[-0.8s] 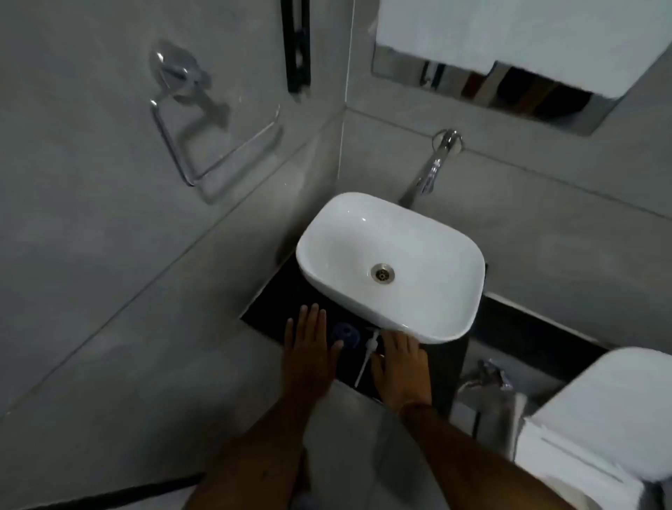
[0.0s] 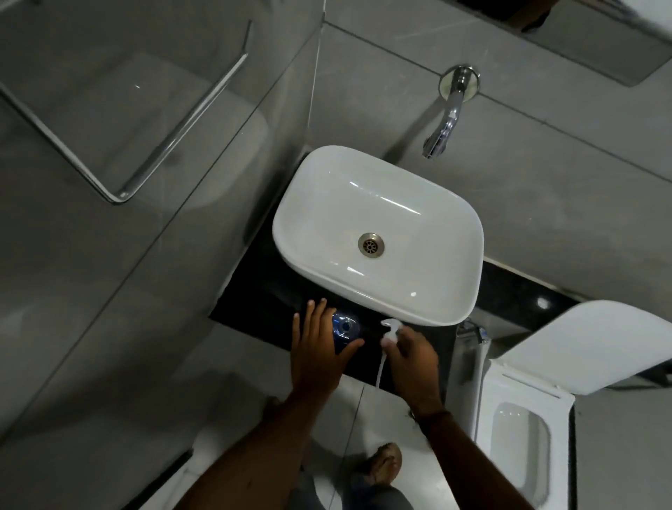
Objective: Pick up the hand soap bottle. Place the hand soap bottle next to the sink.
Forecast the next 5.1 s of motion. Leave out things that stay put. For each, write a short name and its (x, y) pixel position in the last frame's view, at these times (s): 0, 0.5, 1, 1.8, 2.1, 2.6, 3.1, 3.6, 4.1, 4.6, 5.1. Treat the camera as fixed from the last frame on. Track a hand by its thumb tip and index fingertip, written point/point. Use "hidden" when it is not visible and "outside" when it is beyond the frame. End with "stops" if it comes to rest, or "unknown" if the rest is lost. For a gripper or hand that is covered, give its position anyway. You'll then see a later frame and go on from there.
blue hand soap bottle: (344, 327) (344, 329) (338, 327) (342, 330) (342, 331) (341, 327) (341, 322) (341, 323) (342, 326) (344, 330) (283, 294)
white soap pump with tube: (390, 335) (379, 315) (348, 326) (351, 325) (349, 328) (349, 328) (348, 324) (347, 325) (347, 327) (348, 325) (284, 287)
left hand: (362, 337)/(331, 311) (360, 338)/(330, 311) (352, 334)/(331, 313) (347, 335)/(329, 312) (355, 335)/(329, 312) (351, 338)/(330, 311) (349, 333)/(330, 312) (350, 334)/(331, 314) (344, 340)/(329, 312) (358, 341)/(329, 307) (293, 304)/(268, 273)
right hand: (386, 341)/(388, 343) (371, 322)/(374, 311) (346, 332)/(343, 318) (329, 354)/(348, 327) (331, 360)/(352, 313) (339, 338)/(339, 320) (332, 332)/(343, 325) (329, 328)/(352, 323) (334, 346)/(345, 316) (363, 333)/(350, 334) (297, 293)/(290, 292)

